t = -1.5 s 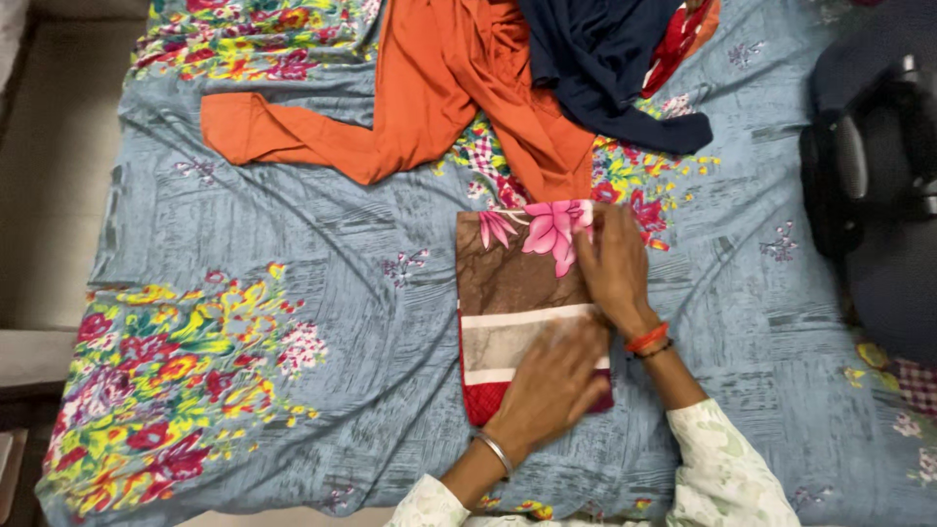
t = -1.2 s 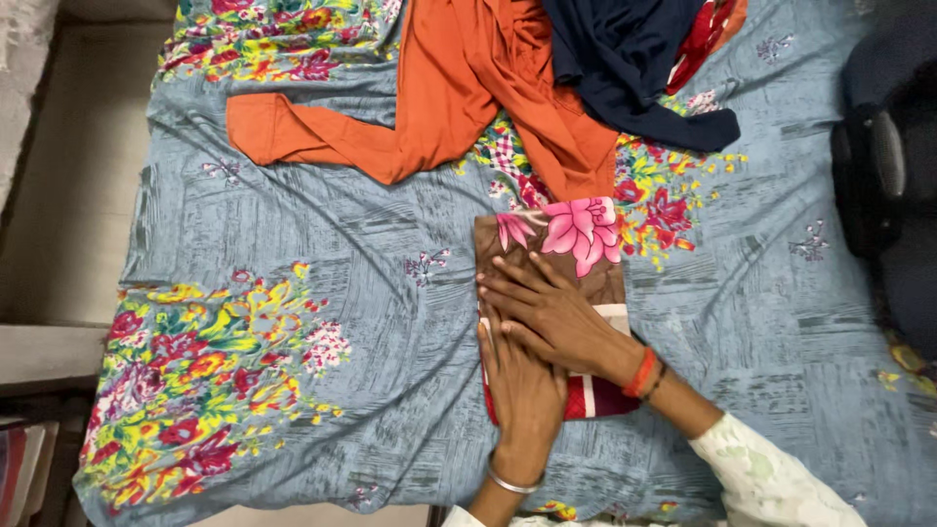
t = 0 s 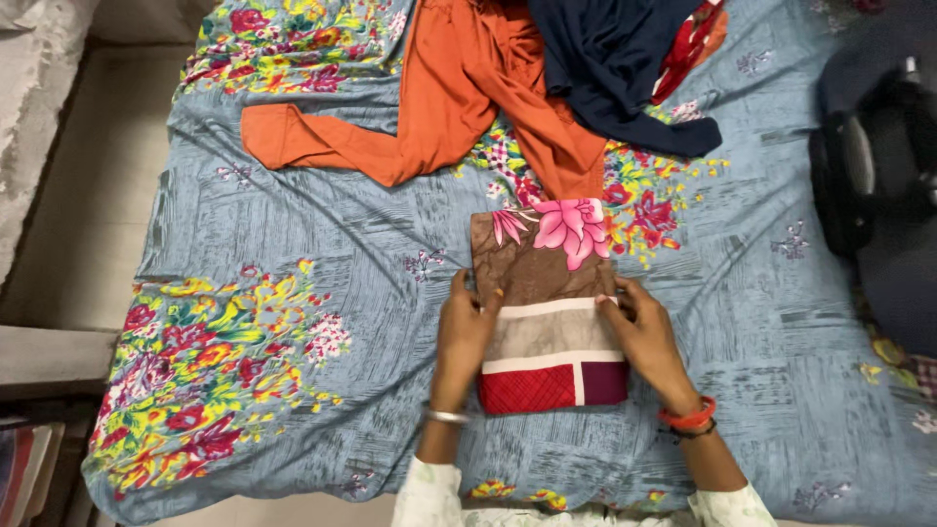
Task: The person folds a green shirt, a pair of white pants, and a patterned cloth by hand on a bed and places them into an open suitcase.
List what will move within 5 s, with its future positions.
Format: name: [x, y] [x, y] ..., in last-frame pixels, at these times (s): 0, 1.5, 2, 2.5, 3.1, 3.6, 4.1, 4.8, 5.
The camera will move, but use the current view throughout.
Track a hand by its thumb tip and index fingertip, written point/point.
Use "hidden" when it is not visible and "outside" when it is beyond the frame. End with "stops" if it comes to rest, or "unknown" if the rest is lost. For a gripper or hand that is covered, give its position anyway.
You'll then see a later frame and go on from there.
folded patterned cloth: [548, 307] [593, 267] [606, 285] [586, 302] [575, 303] [572, 302] [571, 297] [577, 309] [575, 324]
left hand: [500, 292]/[467, 268] [533, 304]/[531, 236] [522, 298]/[522, 262] [529, 291]/[536, 274] [516, 288]/[507, 239] [573, 312]/[575, 264] [545, 297]/[536, 240] [539, 299]/[516, 245] [523, 283]/[505, 236]
right hand: [601, 300]/[608, 282] [648, 311]/[658, 247] [670, 310]/[679, 275] [647, 278]/[643, 253] [622, 322]/[637, 266] [581, 301]/[602, 256] [586, 301]/[626, 254] [613, 303]/[623, 277] [620, 328]/[617, 292]

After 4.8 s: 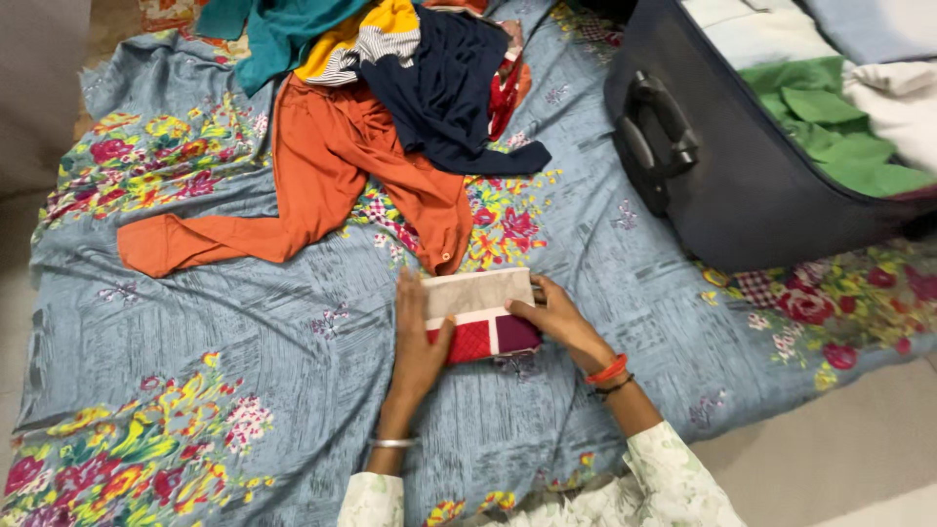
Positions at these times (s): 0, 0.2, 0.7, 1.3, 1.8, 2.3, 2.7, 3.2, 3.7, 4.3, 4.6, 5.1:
folded patterned cloth: [480, 315] [479, 325] [570, 291] [812, 178] outside outside outside outside outside outside outside outside
left hand: [446, 316]/[414, 275] [428, 305]/[405, 272] [499, 291]/[511, 277] [709, 93]/[765, 139] outside/[929, 87] outside outside outside [934, 124]/outside outside outside [919, 148]/[935, 114]
right hand: [510, 304]/[515, 283] [515, 318]/[508, 293] [634, 271]/[624, 234] [865, 230]/[896, 187] outside outside outside outside outside outside outside outside

